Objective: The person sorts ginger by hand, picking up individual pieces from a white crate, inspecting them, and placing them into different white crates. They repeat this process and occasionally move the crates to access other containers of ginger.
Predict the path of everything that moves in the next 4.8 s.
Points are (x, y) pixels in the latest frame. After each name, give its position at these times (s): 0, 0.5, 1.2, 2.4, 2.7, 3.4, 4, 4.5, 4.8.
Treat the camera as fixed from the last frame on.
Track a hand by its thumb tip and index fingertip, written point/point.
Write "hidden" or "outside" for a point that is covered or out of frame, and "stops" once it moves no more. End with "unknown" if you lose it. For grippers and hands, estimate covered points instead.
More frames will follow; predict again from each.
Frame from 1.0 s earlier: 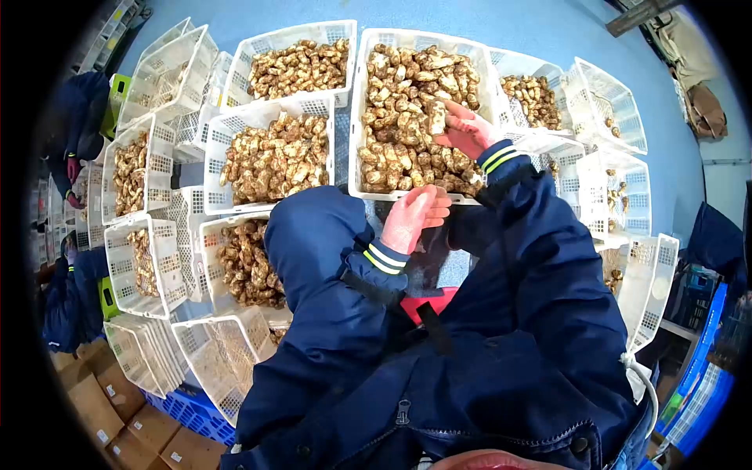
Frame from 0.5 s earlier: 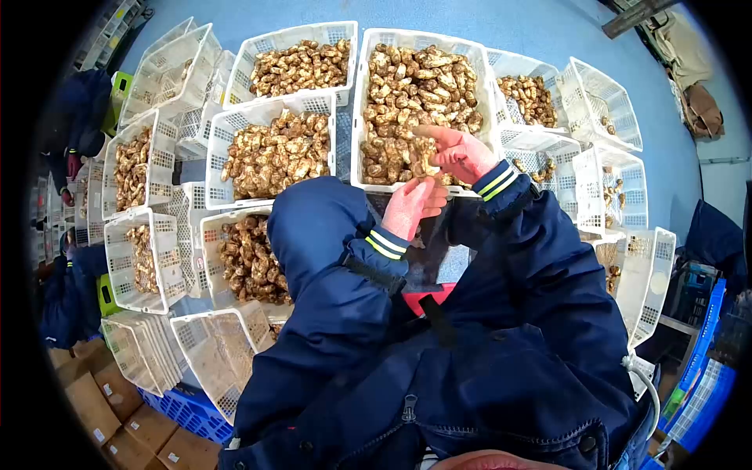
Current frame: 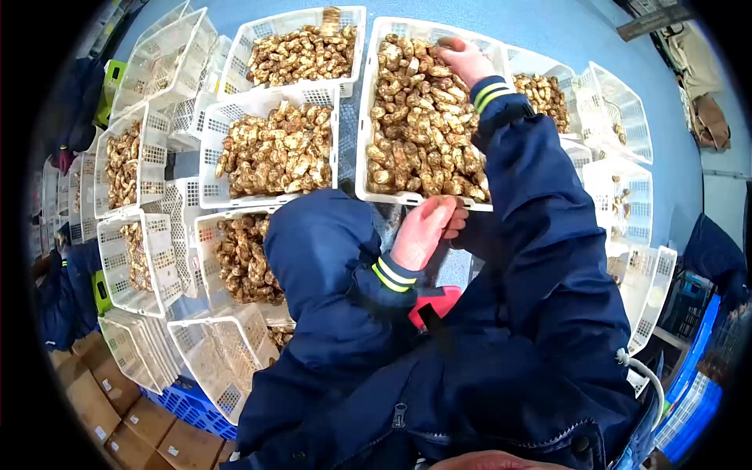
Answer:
brown ginger piece: hidden (467, 71) (480, 197) hidden hidden hidden hidden hidden hidden
knobby brown ginger piece: hidden hidden hidden (452, 109) (473, 144) (547, 87) hidden hidden hidden
pale-tipped ginger piece: hidden hidden hidden hidden hidden hidden (393, 77) (459, 111) (478, 155)
left hand: (450, 200)/(459, 200) (452, 197)/(462, 199) (440, 198)/(446, 200) (449, 199)/(456, 198) (444, 201)/(448, 200) (448, 200)/(454, 202) (439, 191)/(448, 190) (443, 200)/(451, 202) (438, 201)/(442, 198)
right hand: (440, 51)/(444, 41) (465, 73)/(463, 61) (497, 187)/(476, 167) (469, 111)/(451, 86) (484, 157)/(468, 111) (547, 93)/(529, 84) (395, 88)/(388, 77) (483, 112)/(456, 82) (491, 165)/(463, 126)

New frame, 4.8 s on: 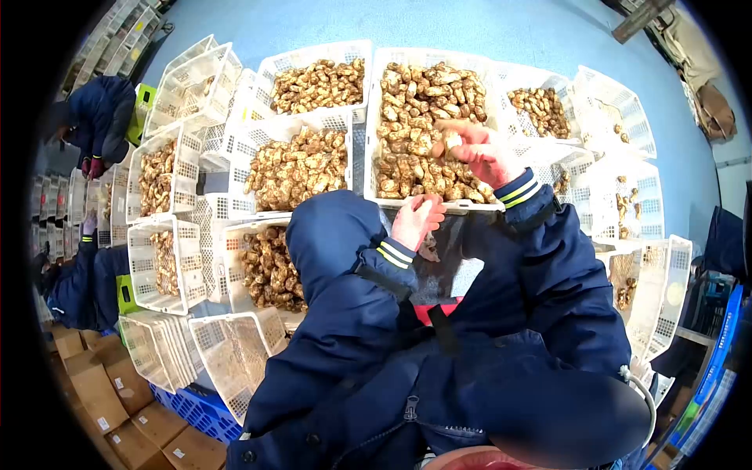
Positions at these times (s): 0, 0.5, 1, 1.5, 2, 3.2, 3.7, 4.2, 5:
pale-tipped ginger piece: (450, 142) (489, 120) hidden hidden hidden hidden hidden hidden hidden
thick yellowish ginger piece: hidden hidden hidden (406, 120) (445, 167) hidden hidden hidden hidden
slender ginger piece: hidden hidden hidden hidden hidden (416, 103) (425, 113) (429, 159) (556, 167)
left hand: (432, 195)/(438, 196) (436, 193)/(443, 197) (432, 188)/(440, 188) (424, 181)/(435, 181) (423, 182)/(453, 189) (438, 186)/(452, 190) (439, 188)/(451, 190) (434, 193)/(440, 193) (436, 193)/(445, 195)
right hand: (458, 147)/(437, 122) (507, 109)/(493, 101) (411, 116)/(407, 108) (408, 125)/(408, 112) (470, 172)/(449, 138) (424, 115)/(419, 103) (440, 104)/(425, 95) (446, 162)/(426, 134) (550, 140)/(555, 140)

